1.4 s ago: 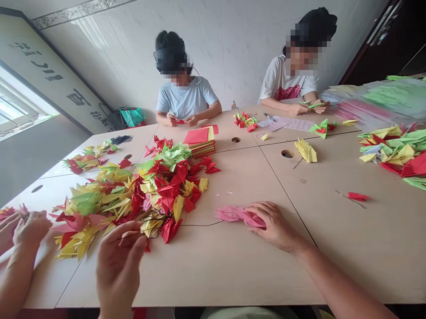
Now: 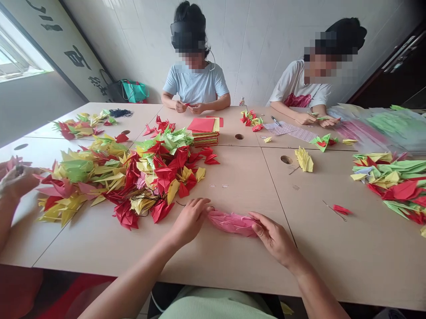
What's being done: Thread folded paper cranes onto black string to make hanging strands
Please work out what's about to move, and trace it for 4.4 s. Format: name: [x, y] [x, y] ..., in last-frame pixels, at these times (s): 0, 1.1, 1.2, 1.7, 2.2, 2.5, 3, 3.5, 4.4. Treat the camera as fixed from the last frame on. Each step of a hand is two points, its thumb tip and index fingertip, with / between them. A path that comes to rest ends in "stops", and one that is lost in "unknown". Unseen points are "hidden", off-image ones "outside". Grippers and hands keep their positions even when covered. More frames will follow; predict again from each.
pink paper cranes on black string: [234, 223] [234, 224] [236, 225] [232, 224] [227, 225] [228, 223] [229, 221] [244, 224] [244, 226]
left hand: [211, 210]/[213, 206] [223, 229]/[226, 215] [223, 229]/[227, 216] [224, 231]/[225, 213] [218, 233]/[220, 202] [216, 232]/[219, 201] [213, 227]/[217, 201] [199, 218]/[200, 221] [193, 211]/[195, 211]
right hand: [252, 224]/[247, 213] [249, 228]/[240, 214] [252, 230]/[243, 214] [242, 229]/[236, 221] [236, 227]/[229, 221] [234, 230]/[228, 217] [235, 232]/[231, 214] [270, 245]/[268, 228] [278, 238]/[274, 225]

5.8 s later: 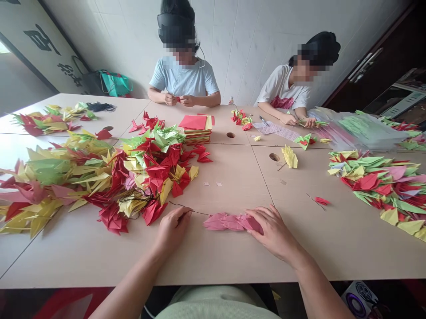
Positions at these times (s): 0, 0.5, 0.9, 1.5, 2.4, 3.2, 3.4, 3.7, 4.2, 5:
pink paper cranes on black string: [237, 222] [233, 223] [227, 224] [243, 222] [243, 220] [241, 220] [242, 217] [247, 214] [242, 214] [248, 217]
left hand: [190, 212]/[193, 213] [190, 213]/[194, 214] [189, 214]/[193, 216] [189, 212]/[190, 215] [189, 212]/[187, 202] [209, 223]/[217, 202] [206, 222]/[213, 202] [210, 224]/[214, 203] [219, 227]/[227, 205] [219, 225]/[229, 203]
right hand: [252, 225]/[244, 213] [239, 227]/[225, 215] [225, 226]/[214, 217] [258, 231]/[257, 208] [268, 228]/[268, 209] [259, 226]/[254, 212] [261, 224]/[257, 209] [267, 219]/[258, 211] [262, 222]/[255, 211] [272, 240]/[268, 215]

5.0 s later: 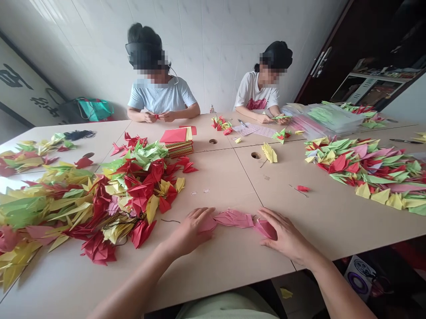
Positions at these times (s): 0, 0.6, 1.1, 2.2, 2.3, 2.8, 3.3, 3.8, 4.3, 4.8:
pink paper cranes on black string: [237, 220] [224, 228] [199, 228] [187, 230] [192, 231] [202, 216] [215, 194] [201, 181] [188, 178] [187, 175]
long metal needle: [298, 191] [298, 191] [298, 191] [298, 191] [298, 191] [298, 191] [278, 184] [249, 173] [199, 156] hidden
left hand: [210, 234]/[216, 209] [229, 246]/[223, 213] [169, 228]/[171, 224] [183, 231]/[188, 227] [190, 230]/[194, 228] [193, 205]/[195, 208] [205, 182]/[208, 183] [198, 168]/[200, 171] [185, 168]/[190, 169] [183, 166]/[186, 169]
right hand: [263, 237]/[256, 214] [227, 240]/[226, 218] [227, 229]/[219, 222] [191, 222]/[191, 227] [191, 222]/[192, 226] [254, 186]/[250, 184] [292, 186]/[292, 189] [273, 176]/[272, 180] [207, 162]/[204, 157] [209, 163]/[205, 165]

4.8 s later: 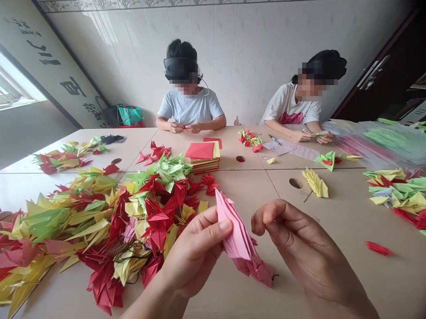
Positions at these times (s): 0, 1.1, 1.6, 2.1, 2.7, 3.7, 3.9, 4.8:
pink paper cranes on black string: [240, 239] [240, 246] [240, 250] [236, 252] [238, 243] [241, 251] [238, 246] [236, 244]
long metal needle: hidden [290, 237] [297, 254] [279, 247] [288, 226] [269, 234] [273, 237] [278, 233]
left hand: [231, 220]/[236, 227] [229, 230]/[237, 231] [236, 240]/[243, 243] [233, 240]/[236, 244] [235, 230]/[236, 234] [235, 232]/[247, 238] [233, 228]/[241, 233] [232, 229]/[237, 231]
right hand: [271, 222]/[267, 227] [279, 239]/[286, 240] [289, 252]/[299, 255] [296, 250]/[308, 255] [300, 219]/[299, 219] [279, 214]/[283, 213] [278, 214]/[280, 215] [267, 238]/[272, 237]

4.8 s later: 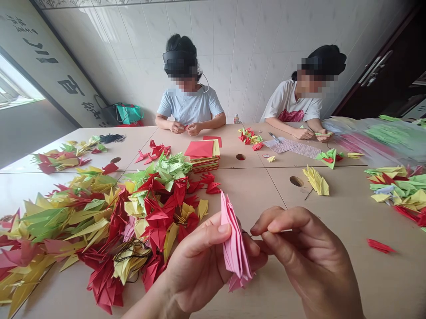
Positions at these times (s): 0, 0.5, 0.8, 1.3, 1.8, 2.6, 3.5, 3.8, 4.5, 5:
pink paper cranes on black string: [236, 244] [239, 257] [243, 259] [231, 251] [228, 250] [228, 225] [226, 219] [225, 219] [228, 228] [237, 243]
long metal needle: [280, 232] [288, 271] [299, 282] [300, 269] [292, 252] [288, 212] [255, 241] hidden hidden hidden
left hand: [231, 228]/[237, 231] [235, 243]/[248, 250] [239, 246]/[249, 251] [225, 236]/[226, 245] [221, 237]/[218, 246] [222, 207]/[226, 207] [219, 208]/[214, 181] [219, 207]/[218, 188] [167, 201]/[232, 219] [235, 248]/[238, 230]
right hand: [267, 237]/[273, 237] [270, 265]/[286, 270] [284, 282]/[297, 281] [293, 270]/[307, 274] [308, 256]/[330, 263] [287, 216]/[293, 204] [259, 244]/[251, 237] [262, 245]/[256, 243] [265, 244]/[263, 245] [262, 249]/[249, 242]

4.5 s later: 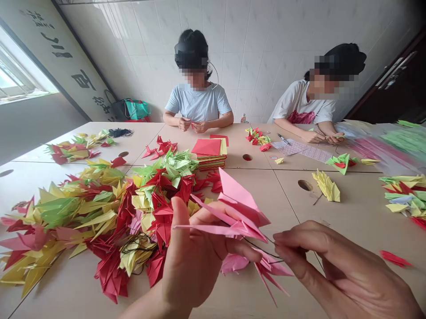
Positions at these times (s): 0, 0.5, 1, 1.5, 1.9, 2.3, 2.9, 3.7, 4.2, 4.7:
pink paper cranes on black string: [242, 228] [251, 244] [266, 254] [266, 256] [266, 263] [266, 262] [241, 232] [249, 233] [257, 248] [269, 262]
left hand: [183, 197]/[249, 219] [253, 249]/[256, 231] [263, 264]/[262, 239] [270, 266]/[271, 256] [274, 291]/[253, 280] [274, 285]/[253, 277] [246, 220]/[242, 219] [253, 230]/[255, 226] [262, 245]/[250, 238] [272, 278]/[259, 262]
right hand: [280, 247]/[278, 248] [275, 252]/[262, 244] [272, 248]/[267, 253] [273, 247]/[265, 253] [269, 252]/[263, 256] [270, 249]/[262, 264] [270, 250]/[262, 227] [268, 246]/[276, 244] [270, 244]/[270, 248] [269, 259]/[275, 271]

